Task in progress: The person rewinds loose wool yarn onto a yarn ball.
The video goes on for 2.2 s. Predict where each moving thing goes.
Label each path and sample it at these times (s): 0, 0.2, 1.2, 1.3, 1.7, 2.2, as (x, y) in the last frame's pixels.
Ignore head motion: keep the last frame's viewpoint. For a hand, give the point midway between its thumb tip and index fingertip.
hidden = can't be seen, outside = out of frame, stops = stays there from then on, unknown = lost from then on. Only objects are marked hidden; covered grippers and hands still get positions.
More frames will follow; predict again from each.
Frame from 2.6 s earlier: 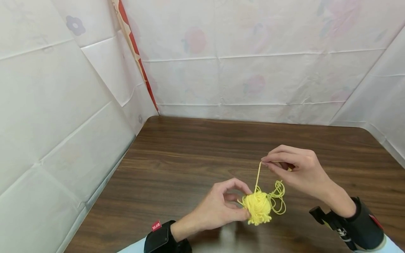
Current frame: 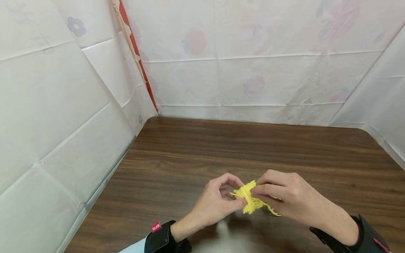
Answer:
yellow yarn ball: hidden (252, 201) (259, 213) (260, 216) (262, 223) (256, 207)

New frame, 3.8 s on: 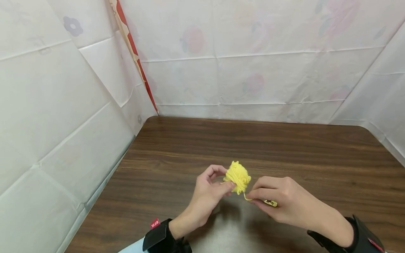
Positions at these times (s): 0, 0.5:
yellow yarn ball: (238, 176) (244, 190)
left hand: (226, 180) (234, 192)

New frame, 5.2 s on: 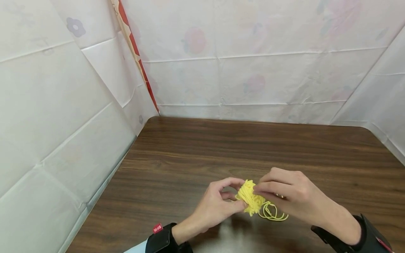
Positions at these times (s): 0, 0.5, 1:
yellow yarn ball: (250, 197) (257, 201) (258, 201)
right hand: (252, 197) (255, 189) (255, 166)

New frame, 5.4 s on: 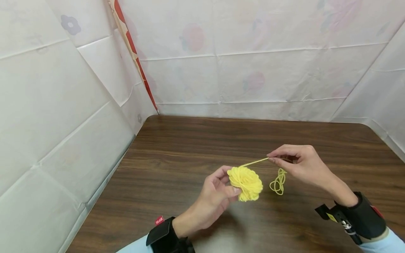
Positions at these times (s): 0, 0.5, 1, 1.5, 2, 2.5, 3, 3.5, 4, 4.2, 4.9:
yellow yarn ball: (246, 183) (233, 164) (234, 165) (243, 176) (256, 197) (258, 201) (260, 206) (259, 208) (245, 184) (240, 174) (240, 171)
left hand: (235, 182) (225, 166) (224, 170) (233, 180) (244, 194) (246, 199) (248, 203) (247, 203) (234, 184) (231, 177) (231, 173)
right hand: (266, 162) (256, 192) (248, 208) (247, 201) (251, 192) (257, 183) (262, 173) (264, 165) (265, 171) (263, 179) (250, 205)

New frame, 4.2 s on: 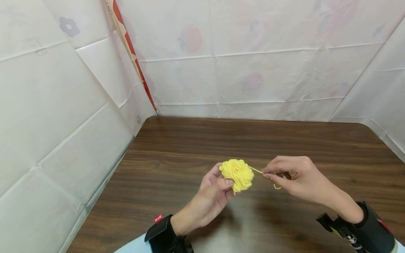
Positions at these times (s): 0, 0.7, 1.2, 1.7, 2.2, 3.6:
yellow yarn ball: (237, 174) (238, 171) (244, 184) (249, 192) (252, 194) (247, 168)
left hand: (228, 177) (229, 173) (235, 186) (238, 192) (241, 193) (237, 171)
right hand: (261, 179) (247, 205) (247, 200) (251, 184) (254, 160) (257, 152)

